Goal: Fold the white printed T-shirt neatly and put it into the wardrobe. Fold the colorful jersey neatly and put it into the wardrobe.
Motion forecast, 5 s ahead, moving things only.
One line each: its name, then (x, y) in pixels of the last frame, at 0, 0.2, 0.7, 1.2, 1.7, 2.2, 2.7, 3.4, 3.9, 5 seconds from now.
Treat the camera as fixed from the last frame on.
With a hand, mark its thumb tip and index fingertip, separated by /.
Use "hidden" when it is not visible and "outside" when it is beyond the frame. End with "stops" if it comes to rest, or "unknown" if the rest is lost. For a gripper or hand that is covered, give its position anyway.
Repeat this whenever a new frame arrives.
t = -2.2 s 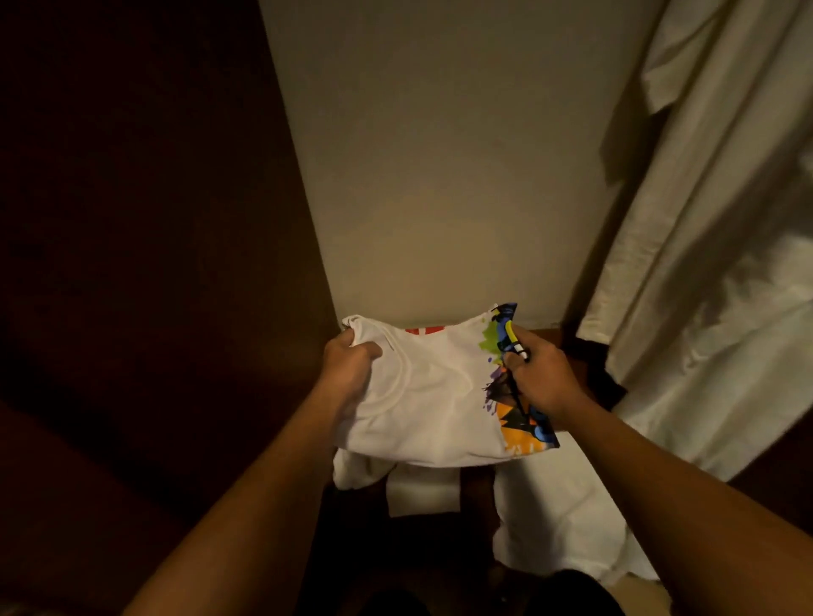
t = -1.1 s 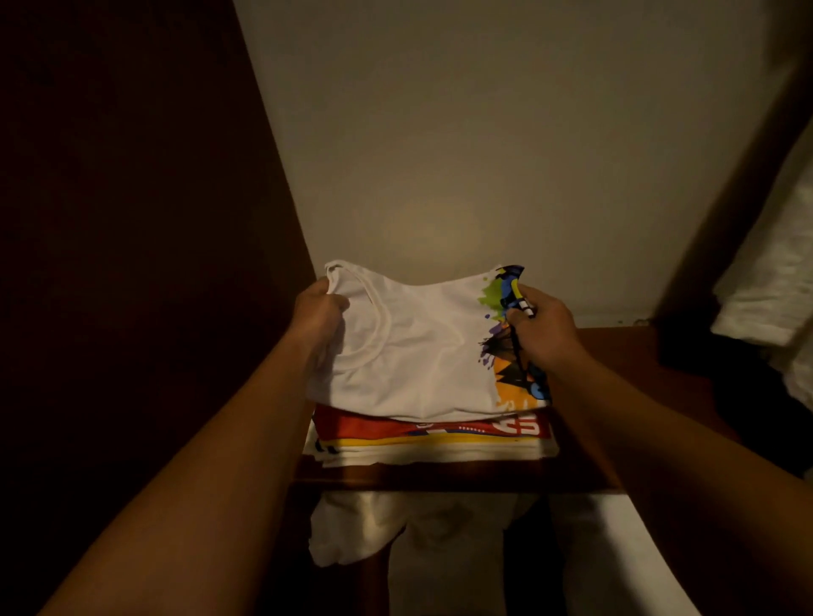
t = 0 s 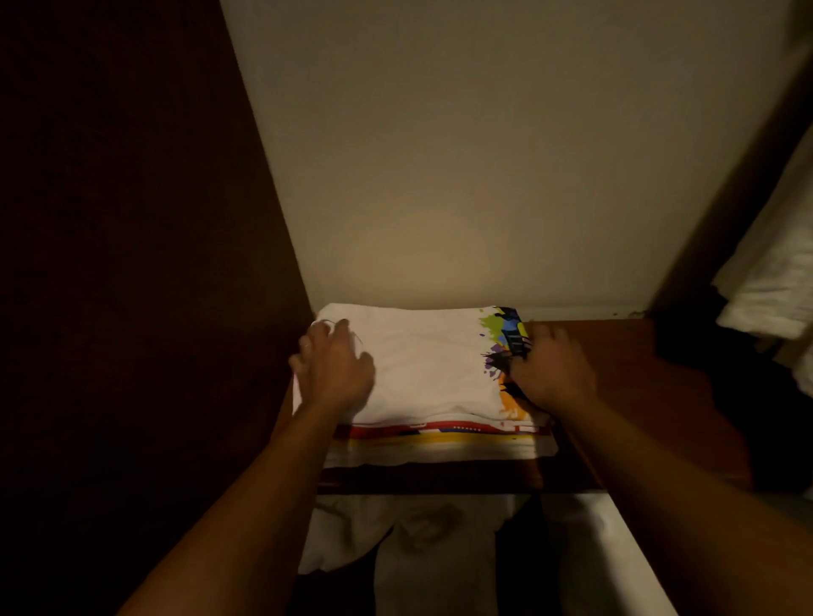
left hand: (362, 356)/(341, 324) (414, 355)/(393, 325) (389, 380)/(362, 363) (425, 397)/(403, 358) (452, 320)/(409, 255) unknown
right hand: (514, 359)/(534, 341) (458, 348)/(469, 320) (459, 380)/(474, 336) (487, 400)/(505, 383) (582, 327)/(556, 286) unknown

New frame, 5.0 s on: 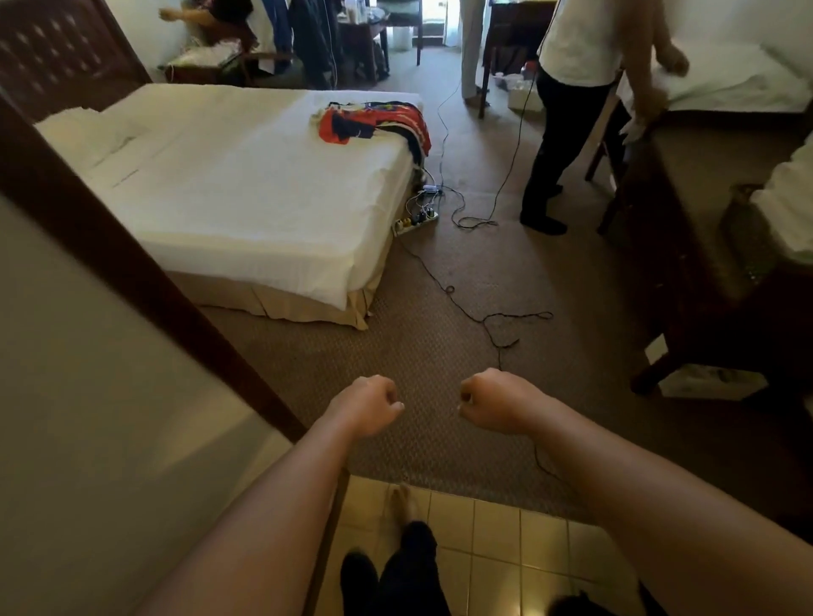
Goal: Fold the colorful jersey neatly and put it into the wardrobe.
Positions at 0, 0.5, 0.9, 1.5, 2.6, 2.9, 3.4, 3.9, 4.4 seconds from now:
colorful red and navy jersey: (376, 123) (376, 123) (376, 123) (376, 123) (376, 123) (376, 123) (372, 124) (356, 113) (334, 69)
left hand: (403, 403)/(398, 400) (384, 262)/(379, 265) (397, 187)/(395, 194) (395, 137)/(392, 143) (334, 78)/(331, 85) (330, 93)/(329, 98) (331, 118)/(331, 121) (325, 100)/(325, 104) (298, 82)/(292, 85)
right hand: (464, 406)/(471, 412) (422, 258)/(430, 267) (420, 182)/(423, 189) (415, 127)/(418, 131) (351, 80)/(355, 86) (348, 96)/(350, 100) (355, 121)/(351, 117) (349, 97)/(347, 103) (308, 61)/(308, 65)

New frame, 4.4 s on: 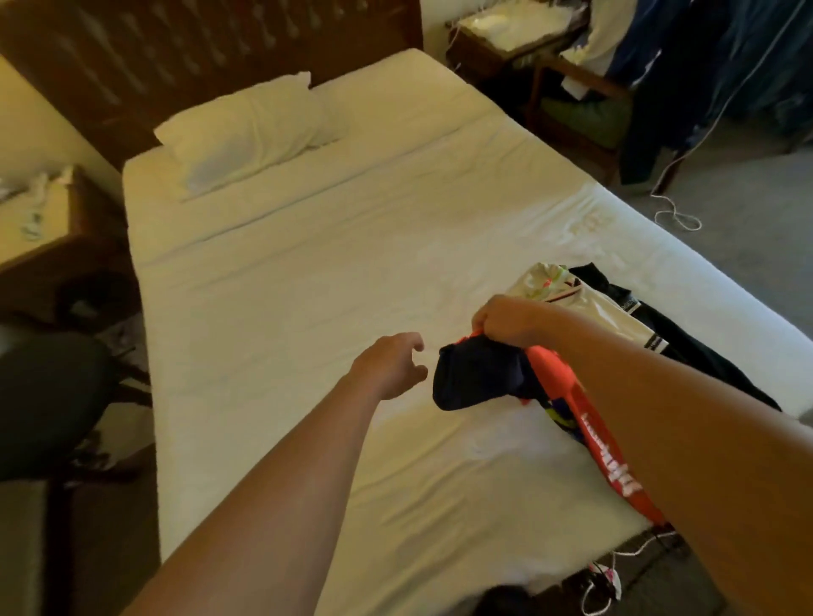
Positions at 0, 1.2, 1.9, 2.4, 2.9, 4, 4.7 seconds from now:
colorful red and navy jersey: (549, 387) (87, 503) (1, 497) outside outside (77, 479) outside
left hand: (422, 367)/(419, 346) outside outside outside outside outside outside
right hand: (491, 330)/(477, 348) (113, 243)/(96, 257) outside outside outside (97, 246)/(95, 247) outside

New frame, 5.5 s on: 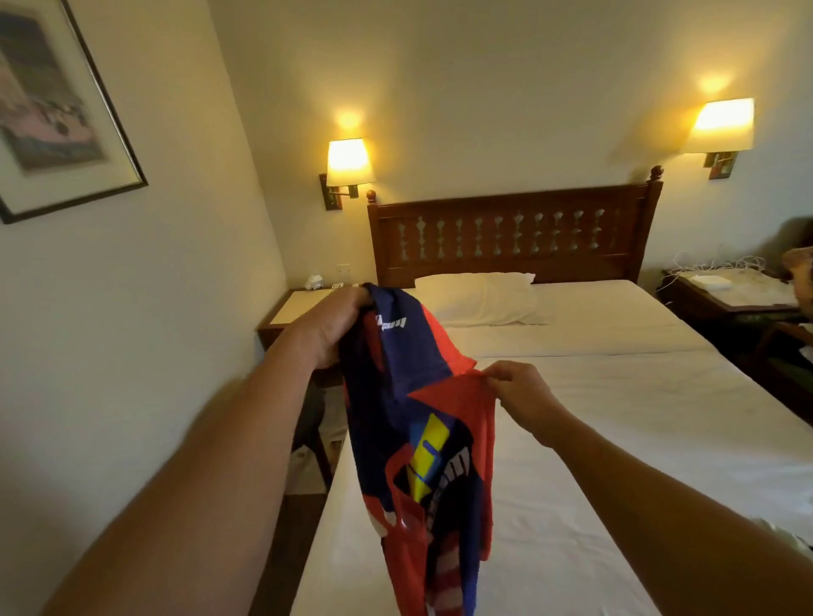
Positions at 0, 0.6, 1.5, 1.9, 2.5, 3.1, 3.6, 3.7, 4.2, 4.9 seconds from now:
colorful red and navy jersey: (426, 445) (502, 451) (490, 493) (500, 452) (482, 317) (491, 493) (497, 559) (503, 561) (507, 561) (493, 565)
left hand: (392, 302)/(402, 315) (462, 346)/(462, 352) (386, 408)/(379, 414) (403, 366)/(396, 375) (400, 261)/(393, 257) (394, 573)/(400, 564) outside outside outside outside
right hand: (492, 389)/(477, 389) (495, 351)/(493, 353) (643, 431)/(639, 440) (598, 400)/(607, 396) (597, 294)/(600, 304) (651, 589)/(637, 572) outside outside outside outside

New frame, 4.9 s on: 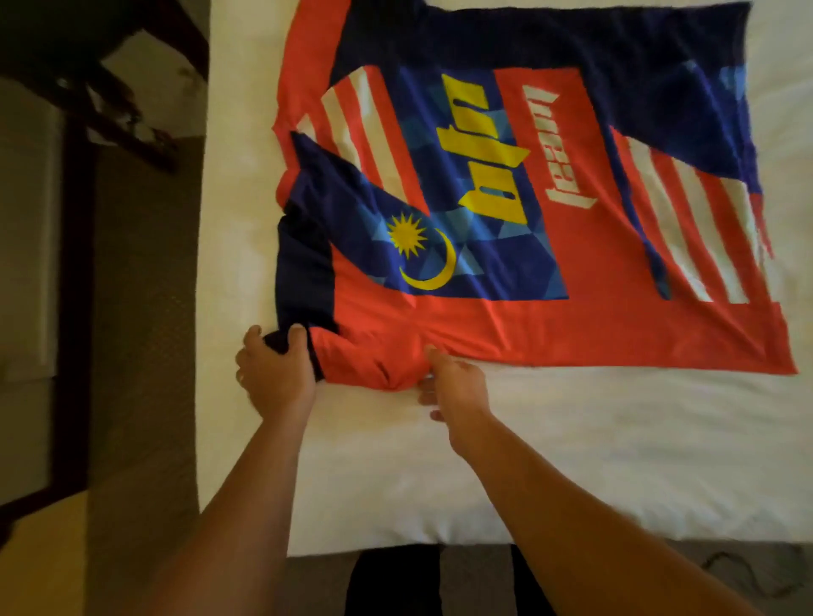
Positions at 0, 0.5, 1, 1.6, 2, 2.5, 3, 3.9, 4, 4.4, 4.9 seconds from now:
colorful red and navy jersey: (514, 203) (463, 208) (467, 209) (471, 221) (476, 221) (433, 208) (394, 197) (468, 210) (475, 210) (497, 213) (498, 211)
left hand: (293, 327)/(254, 329) (292, 466)/(291, 478) (299, 498)/(302, 489) (298, 447)/(298, 464) (288, 470)/(286, 473) (270, 266)/(259, 292) (234, 252)/(237, 255) (418, 376)/(410, 342) (413, 375)/(411, 344) (399, 412)/(409, 391) (395, 406)/(399, 380)
right hand: (427, 349)/(425, 376) (398, 402)/(403, 409) (422, 422)/(421, 420) (401, 464)/(413, 455) (436, 405)/(456, 417) (335, 202)/(330, 206) (242, 126)/(246, 130) (585, 384)/(583, 349) (632, 378)/(629, 355) (696, 394)/(684, 377) (708, 385)/(698, 366)

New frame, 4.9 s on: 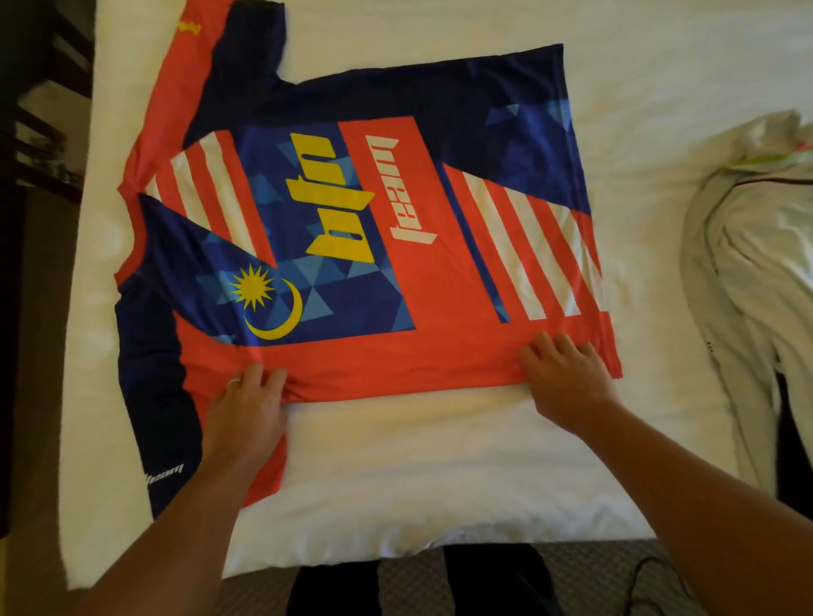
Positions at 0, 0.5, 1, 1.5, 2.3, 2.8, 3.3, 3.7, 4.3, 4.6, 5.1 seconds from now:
colorful red and navy jersey: (349, 235) (349, 210) (352, 189) (353, 186) (351, 188) (334, 188) (270, 179) (279, 176) (254, 184) (246, 186) (246, 196)
left hand: (262, 426)/(266, 400) (254, 343)/(264, 350) (264, 227)/(264, 242) (273, 213)/(261, 192) (354, 274)/(335, 235) (221, 320)/(221, 327) (137, 128)/(156, 121) (139, 264)/(128, 258) (120, 310)/(111, 301) (122, 284)/(112, 290) (159, 292)/(144, 280)
right hand: (556, 388)/(546, 370) (526, 302)/(528, 304) (538, 212)/(538, 214) (551, 205)/(547, 184) (502, 233)/(519, 199) (323, 276)/(323, 264) (218, 183)/(230, 200) (236, 168)/(247, 150) (177, 185)/(187, 179) (166, 160)/(173, 158) (165, 154)/(154, 136)

